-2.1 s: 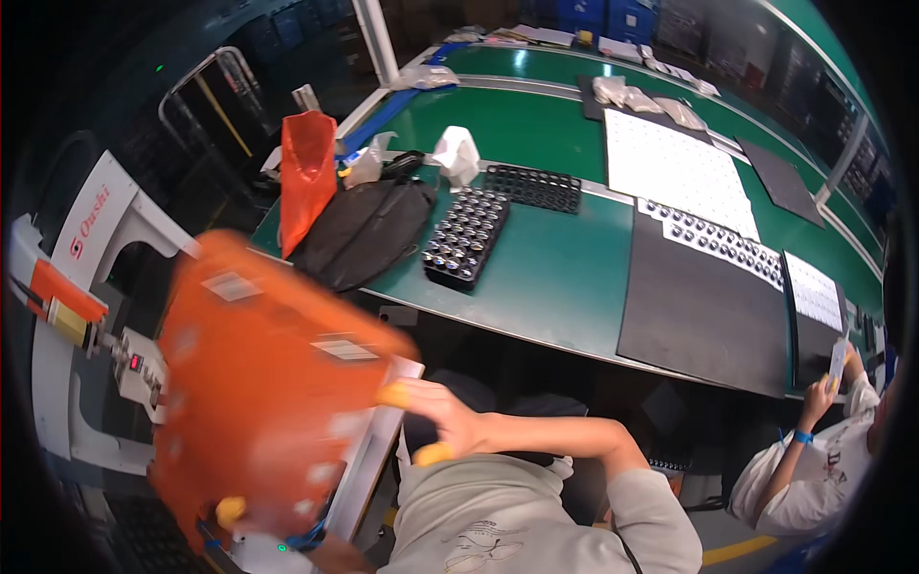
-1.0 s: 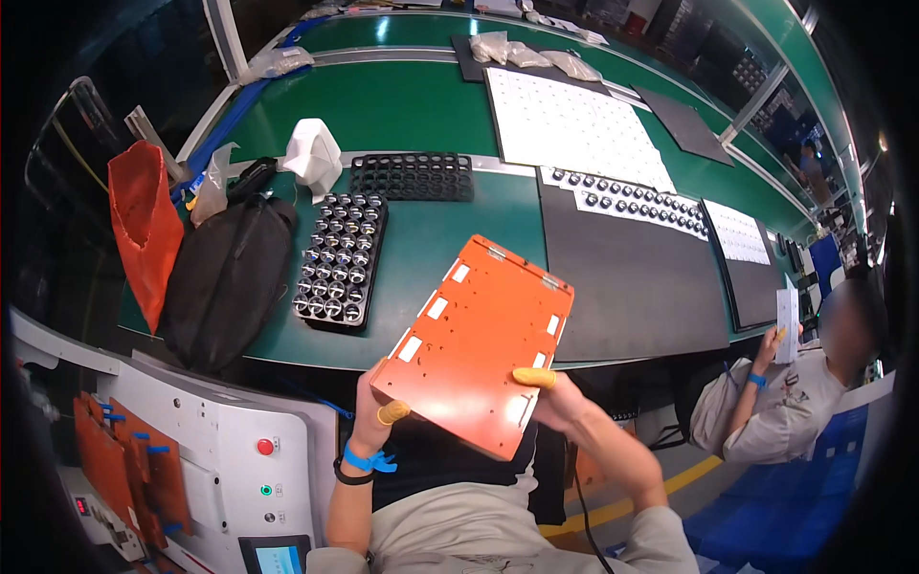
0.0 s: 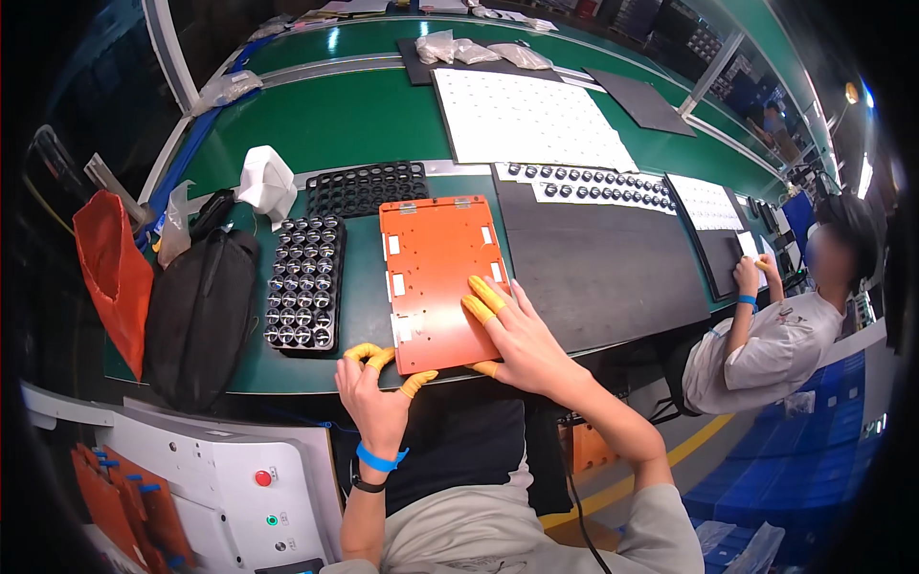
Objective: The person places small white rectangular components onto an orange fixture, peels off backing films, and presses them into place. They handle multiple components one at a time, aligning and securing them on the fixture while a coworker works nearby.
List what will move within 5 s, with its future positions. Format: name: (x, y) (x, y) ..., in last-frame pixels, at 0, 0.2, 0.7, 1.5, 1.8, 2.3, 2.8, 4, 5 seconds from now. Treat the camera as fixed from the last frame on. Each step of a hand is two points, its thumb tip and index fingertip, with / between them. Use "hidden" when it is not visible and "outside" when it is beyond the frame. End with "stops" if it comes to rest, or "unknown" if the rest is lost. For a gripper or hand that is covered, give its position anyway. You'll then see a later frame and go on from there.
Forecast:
orange hinged fixture: (445, 284) (447, 284) (446, 236) stops
white square board with black lens: hidden hidden (484, 236) (482, 241) (486, 237) (547, 241) (575, 265) (534, 191) hidden
white square board with black lens: hidden hidden (490, 275) (490, 275) (490, 275) (490, 275) (490, 275) (490, 275) (515, 187)
left hand: (433, 374)/(390, 354) (433, 375)/(392, 355) (435, 372)/(393, 353) (432, 380)/(391, 359) (432, 379)/(387, 358) (431, 378)/(387, 357) (432, 386)/(383, 363) (437, 397)/(384, 376) (437, 393)/(386, 374)
right hand: (474, 361)/(471, 300) (483, 356)/(470, 307) (484, 140)/(478, 138) (491, 243)/(511, 245) (498, 239)/(512, 240) (560, 251)/(565, 250) (574, 273)/(586, 263) (544, 197)/(539, 178) (529, 198)/(525, 186)

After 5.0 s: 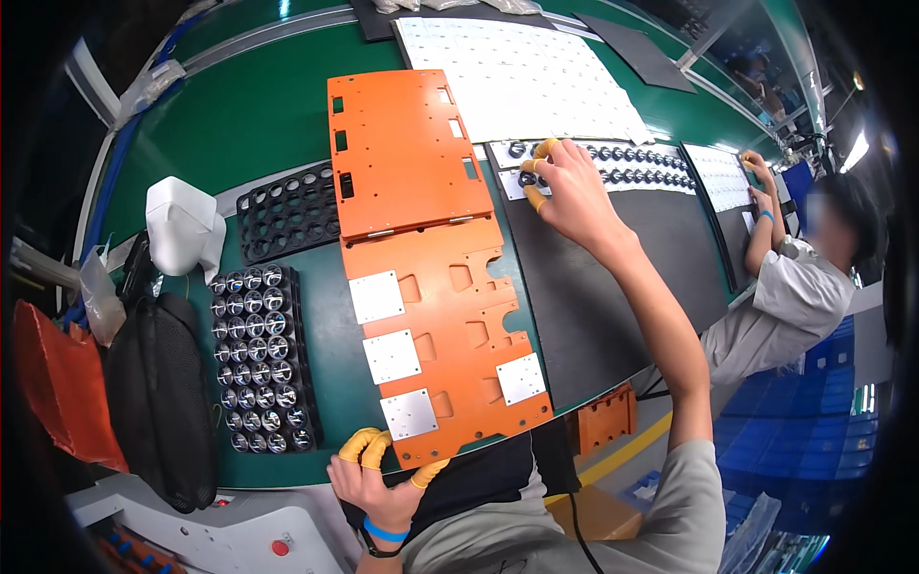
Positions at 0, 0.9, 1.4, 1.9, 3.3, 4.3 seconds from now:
left hand: (448, 453)/(385, 441) (444, 454)/(385, 441) (455, 426)/(409, 390) (463, 406)/(397, 362) (517, 405)/(458, 346) (518, 405)/(462, 342)
right hand: (536, 188)/(530, 171) (529, 184)/(533, 168) (511, 350)/(533, 360) (505, 353)/(528, 365) (518, 358)/(532, 374) (539, 348)/(529, 365)

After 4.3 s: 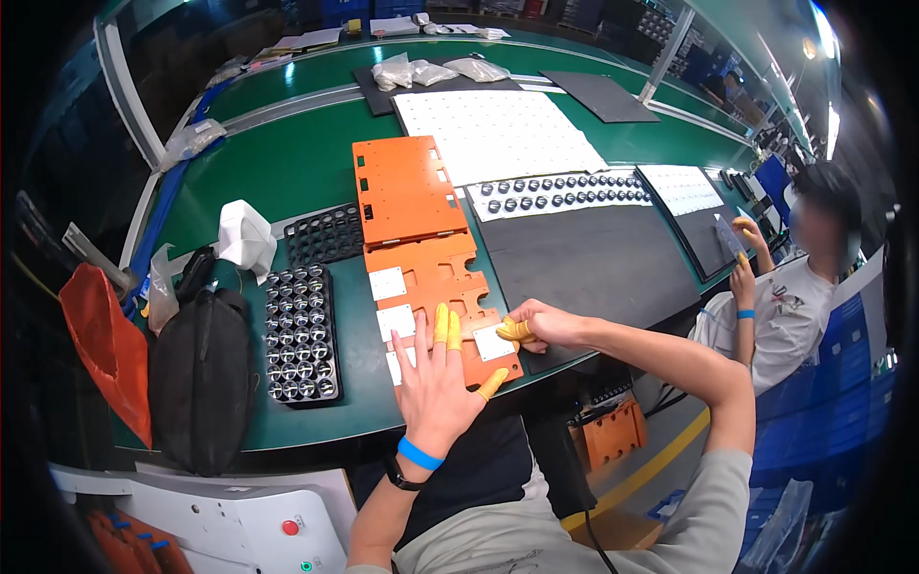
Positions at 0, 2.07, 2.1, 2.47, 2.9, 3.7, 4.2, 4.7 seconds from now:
white square board with black lens: (494, 342) (505, 310) (505, 310) (513, 310) (621, 256) (651, 223) (650, 213) (652, 211)
left hand: (500, 371)/(450, 318) outside/(478, 507) outside/(477, 507) (515, 501)/(447, 410) (513, 381)/(468, 326) (510, 395)/(463, 332) (518, 390)/(478, 323) (430, 350)/(391, 319)
right hand: (517, 333)/(509, 345) (512, 304)/(514, 320) (512, 304)/(514, 320) (524, 306)/(530, 323) (638, 265)/(638, 256) (651, 224)/(658, 219) (649, 215)/(658, 208) (585, 228)/(584, 209)

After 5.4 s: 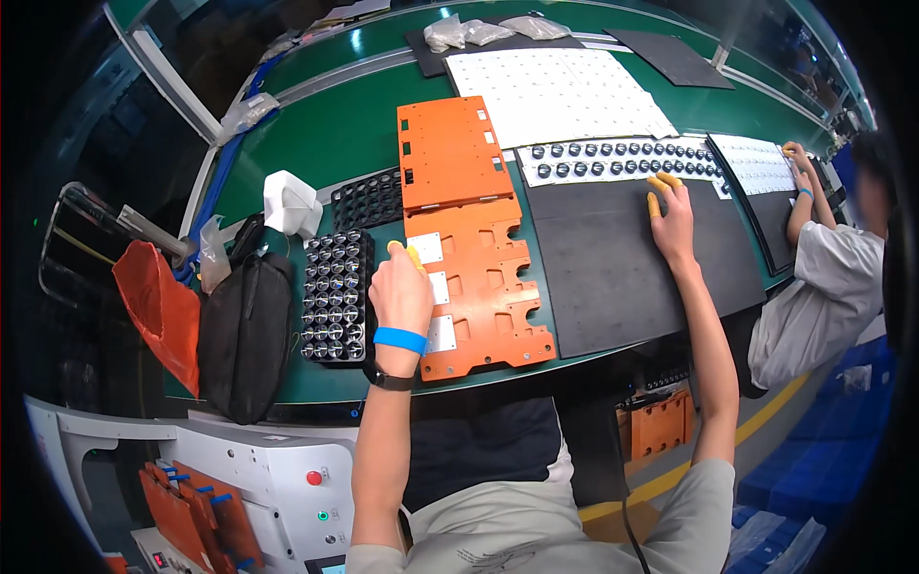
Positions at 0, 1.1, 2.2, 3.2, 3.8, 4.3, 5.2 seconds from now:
white square board with black lens: (425, 248) (674, 220) (716, 195) (719, 187) stops
white square board with black lens: (435, 288) (570, 357) (566, 371) (559, 315) (708, 191) stops
white square board with black lens: (438, 334) (438, 334) (438, 334) (438, 334) (425, 343) (427, 341) (505, 335)
left hand: (411, 262)/(396, 258) (572, 287)/(583, 279) (567, 303)/(567, 287) (544, 282)/(541, 254) (431, 354)/(397, 332) (425, 350)/(408, 343) (508, 332)/(522, 308)
right hand: (654, 197)/(653, 181) (680, 226)/(688, 215) (715, 195)/(719, 186) (573, 322)/(579, 287) (710, 197)/(714, 184) (708, 194)/(713, 182) (511, 348)/(518, 315)

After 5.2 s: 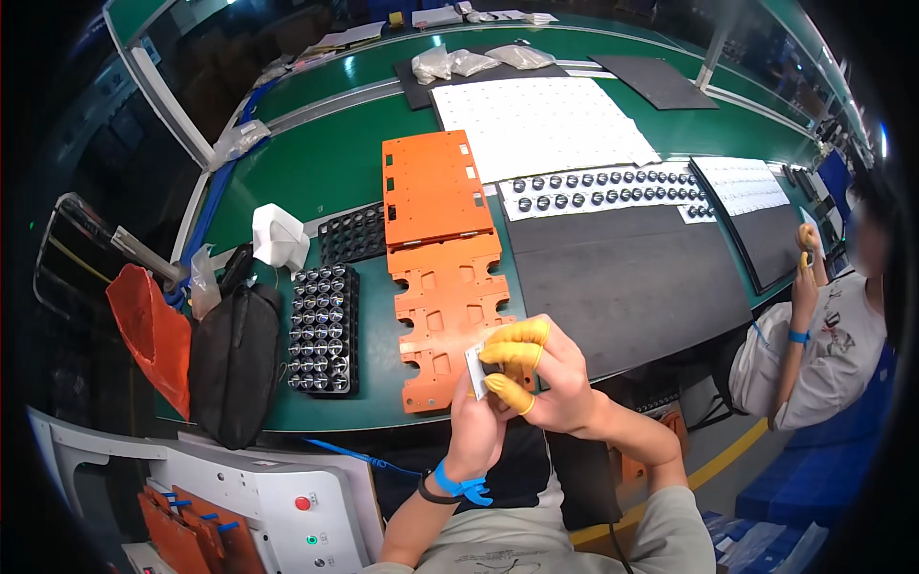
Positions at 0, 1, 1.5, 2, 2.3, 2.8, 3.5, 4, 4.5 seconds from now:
white square board with black lens: (481, 370) (679, 216) stops
left hand: (486, 366)/(500, 343) (513, 353)/(475, 307) (515, 354)/(474, 308) (522, 352)/(476, 312) (527, 352)/(480, 315) (533, 358)/(483, 320) (537, 359)/(489, 318) unknown
right hand: (487, 383)/(492, 352) (685, 226)/(683, 209) (684, 220)/(683, 206) (622, 183)/(625, 163) (525, 149)/(561, 126) (464, 137)/(491, 115) (480, 146)/(490, 128) (481, 158)/(495, 143) (482, 146)/(492, 139)

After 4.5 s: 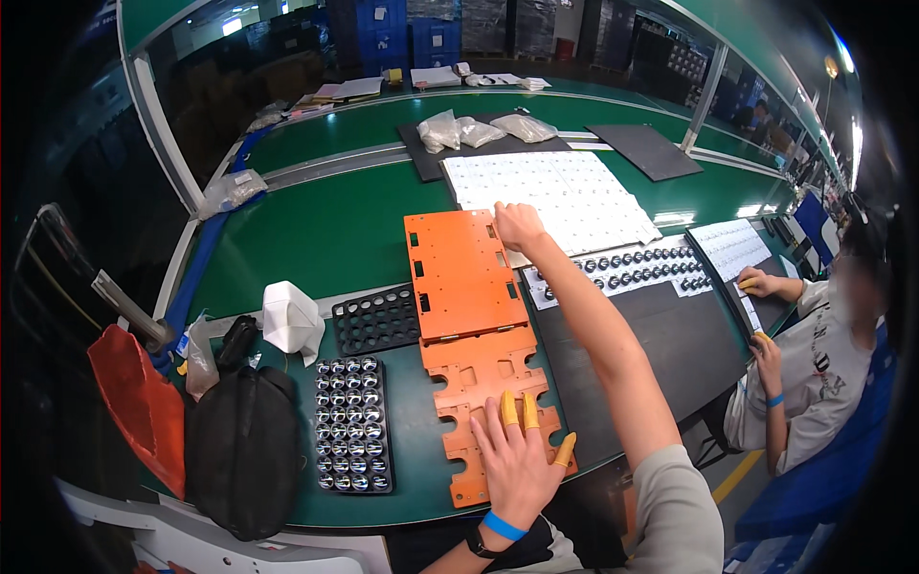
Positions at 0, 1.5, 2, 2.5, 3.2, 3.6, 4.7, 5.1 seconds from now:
small stack of white square boards: (500, 218) (503, 215) (503, 242) (498, 234) (528, 226) (522, 231) (522, 211) (533, 204)
right hand: (495, 223)/(504, 216) (512, 216)/(505, 206) (508, 246)/(510, 244) (504, 243)/(506, 236) (535, 219)/(529, 212) (526, 236)/(525, 230) (524, 214)/(524, 210) (534, 204)/(533, 196)

